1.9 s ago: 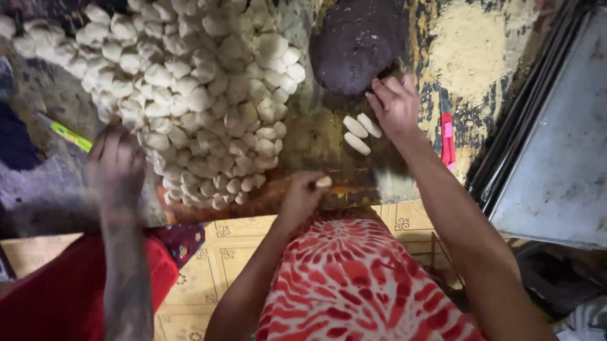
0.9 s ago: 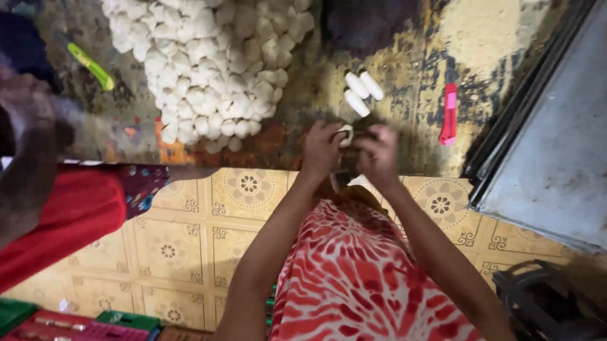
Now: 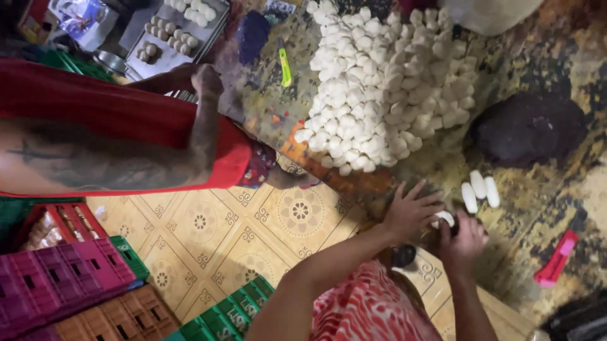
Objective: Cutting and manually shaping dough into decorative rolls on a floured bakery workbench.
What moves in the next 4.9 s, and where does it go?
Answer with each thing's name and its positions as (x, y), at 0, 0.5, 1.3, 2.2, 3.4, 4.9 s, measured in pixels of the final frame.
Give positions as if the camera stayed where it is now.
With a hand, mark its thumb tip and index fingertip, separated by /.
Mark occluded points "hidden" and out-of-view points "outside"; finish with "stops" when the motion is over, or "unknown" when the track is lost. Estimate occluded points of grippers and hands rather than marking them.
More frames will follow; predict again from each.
small white dough roll: (443, 219) (442, 224) (439, 226) (487, 207) stops
left hand: (437, 218)/(445, 206) (437, 223)/(441, 211) (440, 226)/(441, 217) (418, 128)/(427, 119) (449, 219)/(442, 226) (432, 231)/(447, 216)
right hand: (444, 221)/(457, 211) (441, 229)/(448, 226) (439, 230)/(449, 224) (501, 214)/(508, 216) (450, 238)/(454, 221) (442, 231)/(453, 227)

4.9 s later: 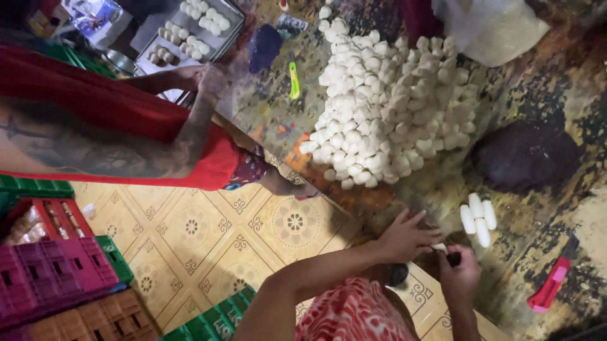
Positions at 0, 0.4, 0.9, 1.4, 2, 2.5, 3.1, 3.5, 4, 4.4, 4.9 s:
small white dough roll: (439, 247) (436, 245) (438, 244) (438, 248) (461, 223) (461, 228) stops
small white dough roll: hidden hidden hidden hidden hidden (421, 169) (424, 223) (436, 237) (434, 236) (434, 238) (429, 249)
left hand: (431, 251)/(446, 237) (433, 245)/(437, 236) (433, 250)/(441, 236) (438, 248)/(437, 241) (422, 250)/(431, 230) (422, 175)/(425, 170) (421, 232)/(424, 220) (435, 239)/(436, 235) (432, 241)/(438, 233) (434, 240)/(433, 230) (429, 253)/(430, 243)
right hand: (441, 251)/(451, 248) (438, 252)/(445, 241) (442, 256)/(445, 239) (439, 252)/(444, 246) (459, 230)/(468, 227) (496, 203)/(498, 201) (458, 194)/(463, 194) (442, 258)/(445, 242) (435, 241)/(438, 232) (432, 247)/(440, 245) (425, 255)/(432, 247)

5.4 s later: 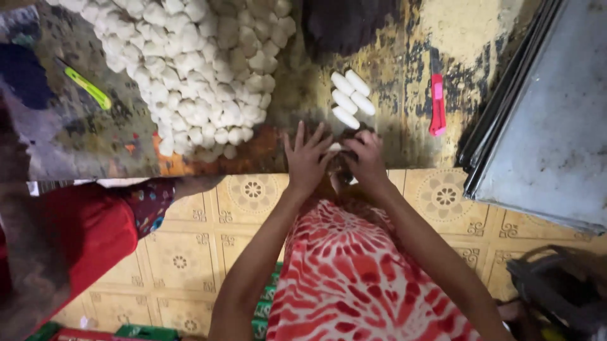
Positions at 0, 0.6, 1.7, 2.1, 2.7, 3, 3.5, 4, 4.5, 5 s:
red box cutter: (437, 103) (437, 103) (373, 116) (369, 134) (363, 130) (370, 136) (374, 175) hidden hidden hidden
small white dough roll: (336, 148) (347, 117) hidden hidden hidden hidden hidden hidden hidden hidden
left hand: (337, 154)/(333, 138) (341, 133)/(347, 120) (361, 110)/(362, 83) (364, 117)/(368, 93) (357, 110)/(359, 90) (355, 107)/(359, 86) (353, 112)/(354, 92) (346, 114)/(349, 94) (340, 104)/(340, 85) (335, 102)/(337, 83)
right hand: (342, 153)/(343, 143) (363, 124)/(365, 121) (367, 117)/(372, 98) (368, 143)/(367, 117) (355, 135)/(358, 110) (360, 134)/(362, 108) (360, 171)/(360, 148) (345, 140)/(346, 114) (346, 141)/(347, 119) (336, 120)/(337, 98)

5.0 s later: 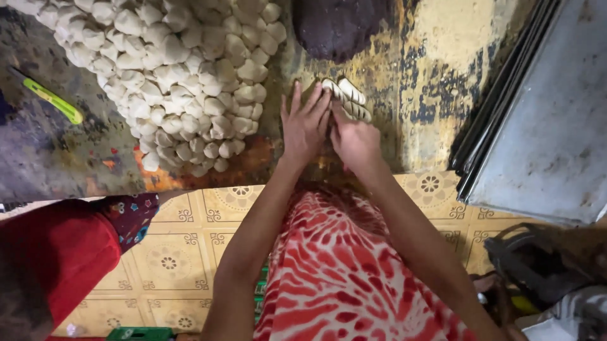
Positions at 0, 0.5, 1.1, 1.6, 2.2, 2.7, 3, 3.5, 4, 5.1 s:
red box cutter: hidden (369, 154) (423, 132) stops
cluster of white dough rolls: (346, 102) (346, 102) (344, 108) (412, 80) outside (516, 34) (592, 39) stops
left hand: (329, 110)/(330, 91) (329, 121)/(328, 97) (337, 128)/(349, 82) (417, 58)/(420, 62) (462, 30)/(494, 4) outside outside (514, 42)/(509, 21) (338, 6)/outside outside
right hand: (331, 129)/(330, 105) (362, 161)/(367, 151) (345, 140)/(367, 93) (429, 110)/(476, 91) (414, 145)/(424, 130) (537, 67)/(563, 46) (595, 66)/outside (513, 96)/(538, 71) (370, 70)/(384, 37) (334, 45)/(341, 0)

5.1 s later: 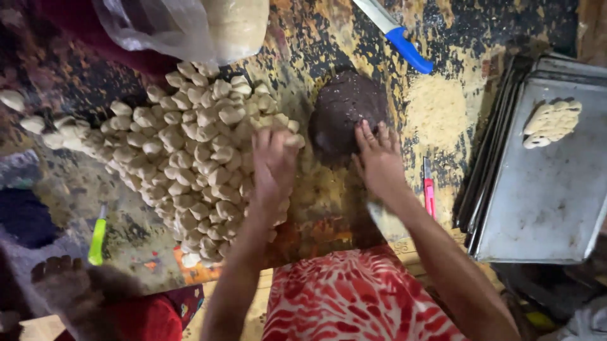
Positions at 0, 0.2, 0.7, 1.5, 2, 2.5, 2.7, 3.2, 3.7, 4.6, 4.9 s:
small white dough roll: (295, 141) (325, 174) (340, 176) (329, 198) (323, 209) (327, 218) (331, 218) (357, 198) (355, 197) (359, 204) (355, 202)
left hand: (295, 136)/(293, 138) (332, 177)/(326, 158) (359, 178)/(356, 165) (334, 151)/(334, 138) (331, 214)/(326, 199) (333, 224)/(327, 213) (339, 223)/(332, 214) (363, 202)/(356, 198) (359, 199)/(356, 193) (360, 211)/(355, 201) (358, 212)/(354, 201)
right hand: (354, 157)/(356, 127) (366, 167)/(361, 139) (370, 210)/(356, 180) (378, 154)/(369, 135) (345, 168)/(351, 157) (345, 165)/(351, 153) (343, 165)/(348, 161) (388, 215)/(385, 208) (375, 215)/(370, 214) (363, 210)/(369, 203) (364, 207)/(362, 199)

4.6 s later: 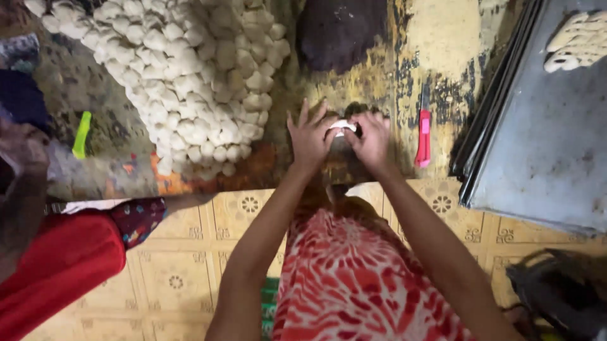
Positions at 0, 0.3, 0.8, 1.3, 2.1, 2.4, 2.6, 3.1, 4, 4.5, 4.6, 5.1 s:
small white dough roll: (342, 127) (339, 128) (337, 133) (317, 97) (324, 101) stops
small white dough roll: hidden hidden hidden hidden hidden hidden (204, 106) (348, 141) (344, 141) (341, 140) (340, 142) (342, 147)
left hand: (340, 130)/(337, 119) (339, 134)/(337, 121) (341, 138)/(337, 129) (285, 53)/(284, 39) (295, 116)/(290, 107) (295, 116)/(285, 102) (215, 99)/(221, 107) (354, 145)/(346, 135) (341, 146)/(339, 139) (338, 145)/(337, 133) (337, 146)/(339, 129) (344, 152)/(342, 138)
right hand: (344, 130)/(352, 124) (348, 132)/(347, 123) (341, 138)/(338, 124) (315, 101)/(325, 107) (331, 80)/(338, 86) (305, 124)/(309, 108) (304, 120)/(306, 107) (369, 160)/(366, 145) (342, 148)/(348, 141) (343, 144)/(350, 136) (345, 147)/(345, 133) (345, 152)/(345, 140)

